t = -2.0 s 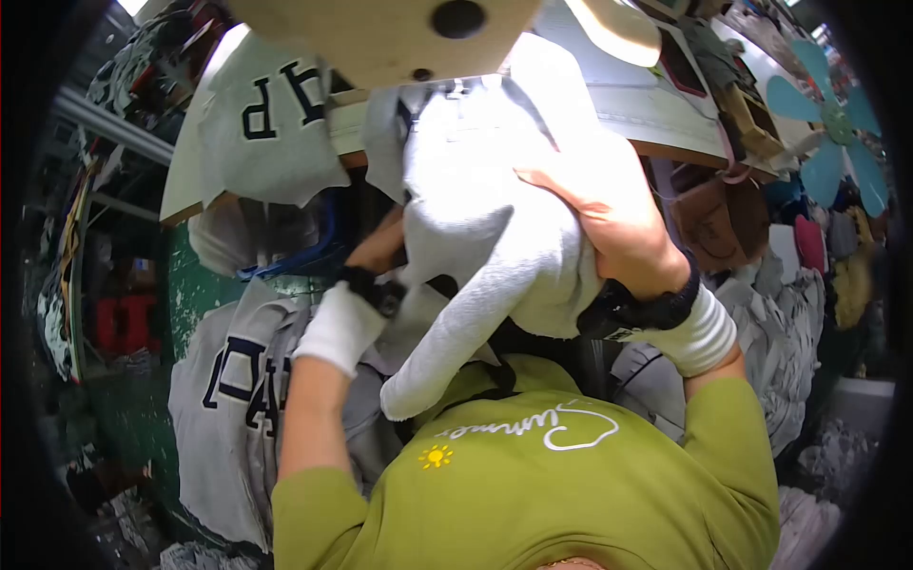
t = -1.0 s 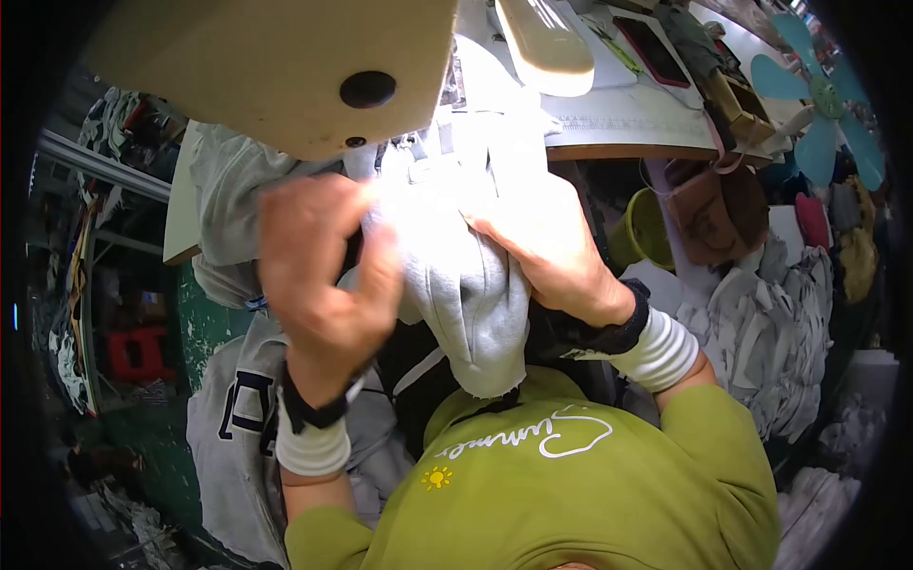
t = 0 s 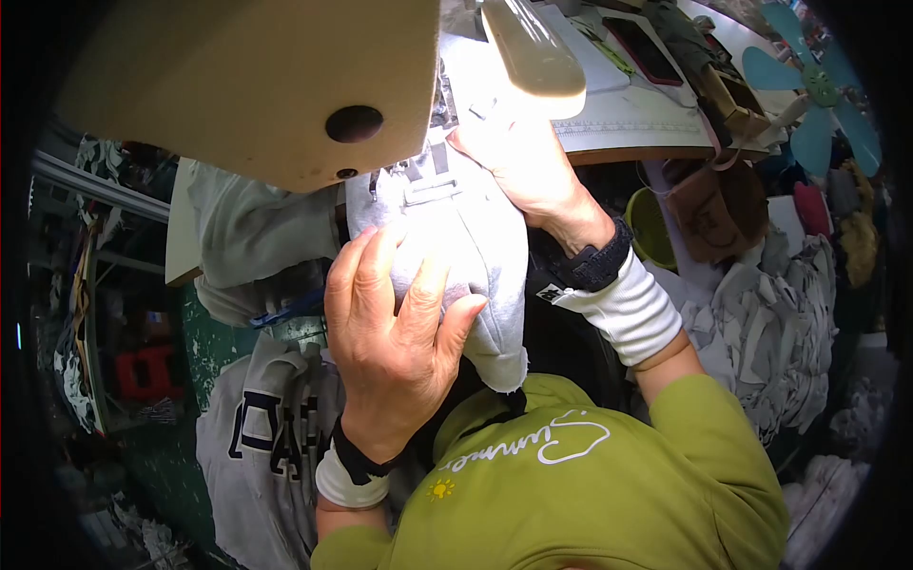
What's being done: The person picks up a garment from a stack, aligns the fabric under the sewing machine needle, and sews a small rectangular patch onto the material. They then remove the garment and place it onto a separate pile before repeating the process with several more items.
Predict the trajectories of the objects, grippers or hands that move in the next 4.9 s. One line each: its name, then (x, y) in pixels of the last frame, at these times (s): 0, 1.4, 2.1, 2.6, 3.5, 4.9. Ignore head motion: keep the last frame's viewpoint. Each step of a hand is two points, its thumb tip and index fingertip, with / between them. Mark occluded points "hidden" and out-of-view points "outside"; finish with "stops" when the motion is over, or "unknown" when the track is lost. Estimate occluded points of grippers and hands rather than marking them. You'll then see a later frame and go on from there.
grey GAP sweatshirt panel: (435, 228) (440, 233) (441, 234) (437, 239) (435, 241) (423, 405)
left hand: (465, 299)/(437, 255) (460, 293)/(442, 248) (455, 293)/(440, 247) (423, 303)/(414, 256) (312, 284)/(320, 260) (403, 440)/(396, 419)
right hand: (452, 125)/(442, 126) (453, 133)/(446, 133) (453, 136)/(446, 132) (488, 150)/(474, 144) (501, 166)/(479, 160) (436, 442)/(423, 420)

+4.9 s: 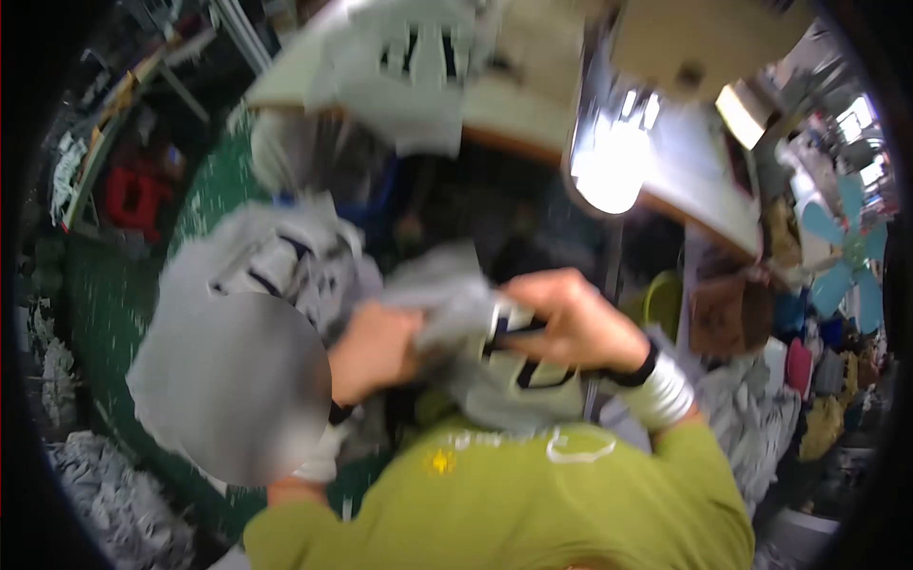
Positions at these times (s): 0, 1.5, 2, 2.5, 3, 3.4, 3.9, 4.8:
grey GAP sweatshirt panel: (464, 328) (276, 275) stops
grey GAP sweatshirt panel: (399, 71) (399, 71) (416, 51) (418, 16) (456, 269) (483, 309) (495, 316) (568, 325)
left hand: (434, 350)/(440, 325) (199, 452)/(181, 413) (442, 39)/(413, 38) outside (482, 374)/(491, 354) (430, 295)/(476, 228) (494, 265)/(518, 248) (609, 302)/(605, 290)
right hand: (506, 346)/(511, 315) (239, 378)/(206, 357) (694, 491)/(685, 486) (582, 313)/(572, 314) (475, 255)/(453, 231) (519, 292)/(487, 260) (572, 303)/(582, 290) (604, 309)/(616, 256)

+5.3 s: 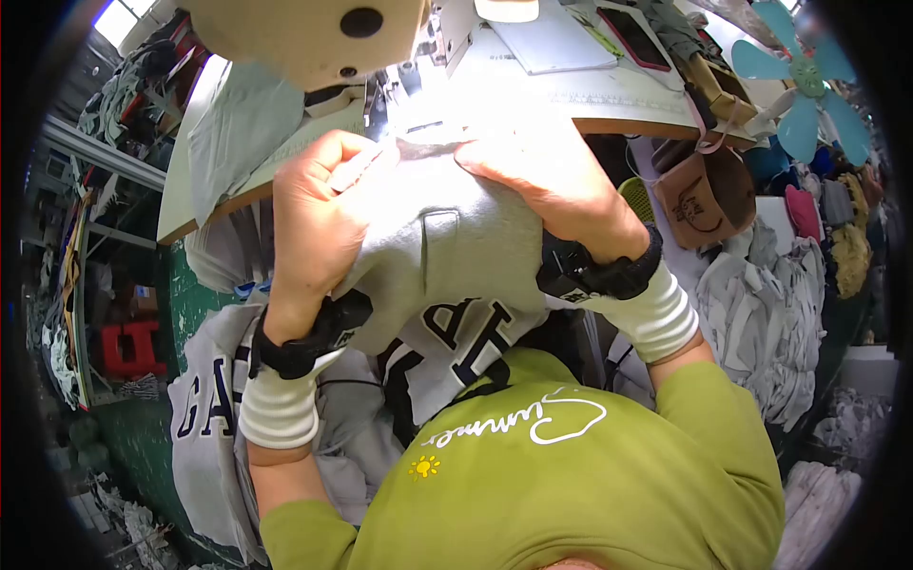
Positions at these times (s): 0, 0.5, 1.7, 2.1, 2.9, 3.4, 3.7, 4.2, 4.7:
grey GAP sweatshirt panel: (442, 271) (444, 215) (443, 180) (451, 176) (447, 165) (481, 202) (448, 228) (462, 229) (463, 261)
left hand: (378, 159)/(375, 168) (357, 91)/(358, 78) (439, 209)/(425, 173) (436, 206)/(426, 165) (430, 204)/(424, 163) (404, 195)/(411, 161) (405, 196)/(415, 167) (430, 227)/(416, 179) (341, 317)/(343, 292)
right hand: (459, 164)/(462, 163) (449, 95)/(443, 94) (435, 79)/(418, 61) (433, 81)/(419, 66) (426, 75)/(453, 78) (513, 100)/(509, 79) (557, 304)/(557, 264) (592, 251)/(594, 250) (593, 280)/(610, 275)

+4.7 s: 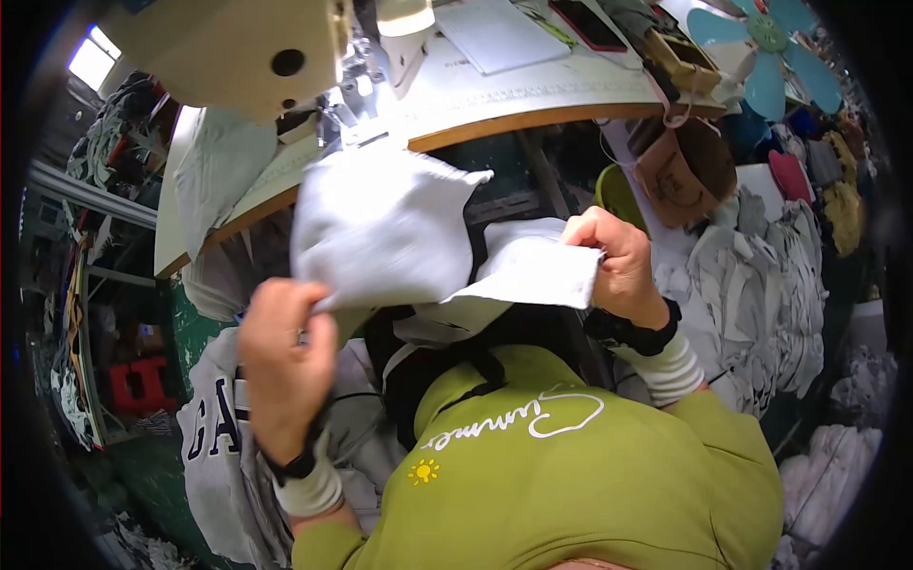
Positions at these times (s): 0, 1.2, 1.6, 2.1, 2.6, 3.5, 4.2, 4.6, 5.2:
grey GAP sweatshirt panel: (414, 256) (391, 282) (379, 217) (380, 175) (386, 186) (401, 178) stops
left hand: (317, 323)/(316, 299) (335, 220)/(325, 227) (329, 146)/(326, 150) (385, 222)/(378, 188) (364, 213)/(354, 184) (386, 214)/(360, 173) (384, 220)/(364, 176) (386, 224)/(365, 181) (389, 216)/(364, 173)
right hand: (552, 262)/(569, 255) (411, 216)/(427, 208) (402, 123)/(399, 123) (390, 107)/(383, 110) (379, 94)/(364, 82) stops

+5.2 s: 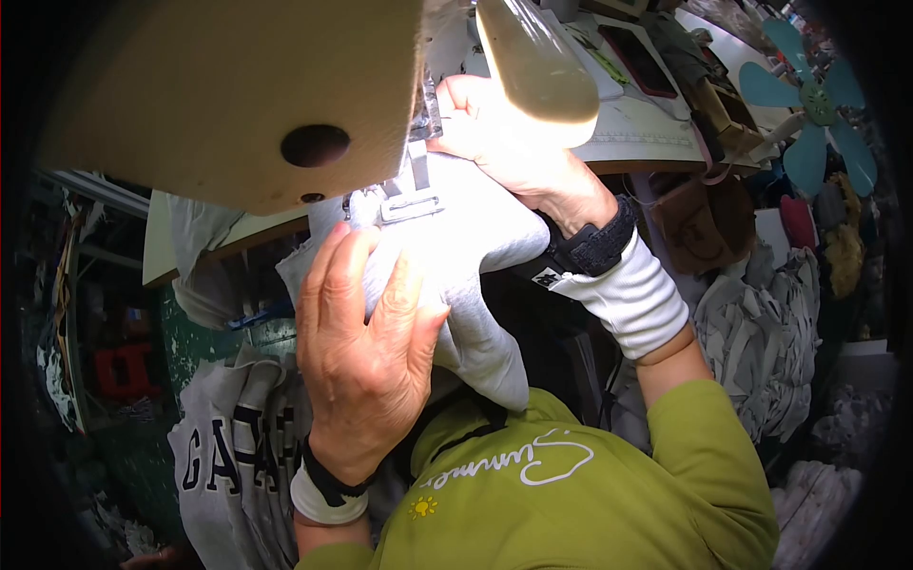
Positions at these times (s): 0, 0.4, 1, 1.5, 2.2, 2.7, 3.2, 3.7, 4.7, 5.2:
grey GAP sweatshirt panel: (449, 264) (444, 256) (431, 276) (414, 298) (445, 365) (447, 400) (430, 376) (396, 299) (437, 322) (413, 306)
left hand: (434, 313)/(407, 259) (424, 313)/(406, 258) (398, 313)/(391, 266) (318, 188)/(324, 157) (384, 413)/(373, 362) (453, 445)/(448, 414) (345, 367)/(345, 293) (317, 267)/(341, 250) (390, 302)/(399, 249) (332, 355)/(308, 302)
right hand: (425, 137)/(402, 122) (421, 136)/(408, 129) (555, 359)/(488, 271) (465, 363)/(443, 298) (519, 383)/(493, 347) (496, 380)/(493, 369) (518, 303)/(498, 272) (440, 94)/(431, 82) (480, 191)/(458, 177) (412, 179)/(400, 114)

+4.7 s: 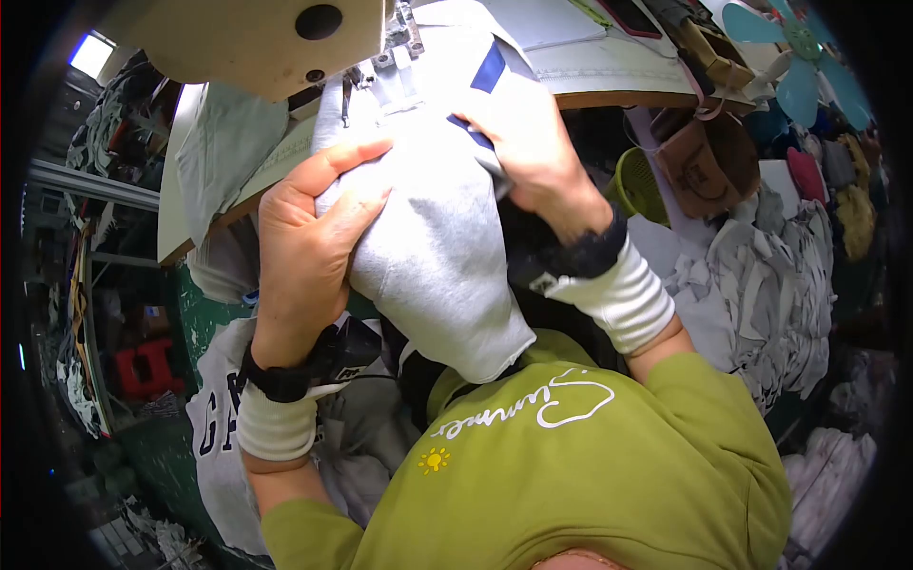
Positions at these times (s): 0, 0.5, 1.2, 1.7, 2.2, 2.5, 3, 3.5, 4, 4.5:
grey GAP sweatshirt panel: (428, 214) (407, 209) (440, 175) (451, 178) (447, 172) (444, 164) (440, 182) (465, 181) (424, 189) (455, 185)
left hand: (382, 191)/(389, 145) (331, 255)/(307, 194) (427, 218)/(403, 159) unknown
right hand: (458, 97)/(439, 89) (398, 92)/(386, 47) (401, 60)/(393, 41) (399, 48)/(400, 39) (400, 49)/(405, 48) (413, 46)/(406, 44) (393, 40)/(411, 48) (536, 143)/(533, 158) (511, 185)/(495, 184) (577, 165)/(556, 172)

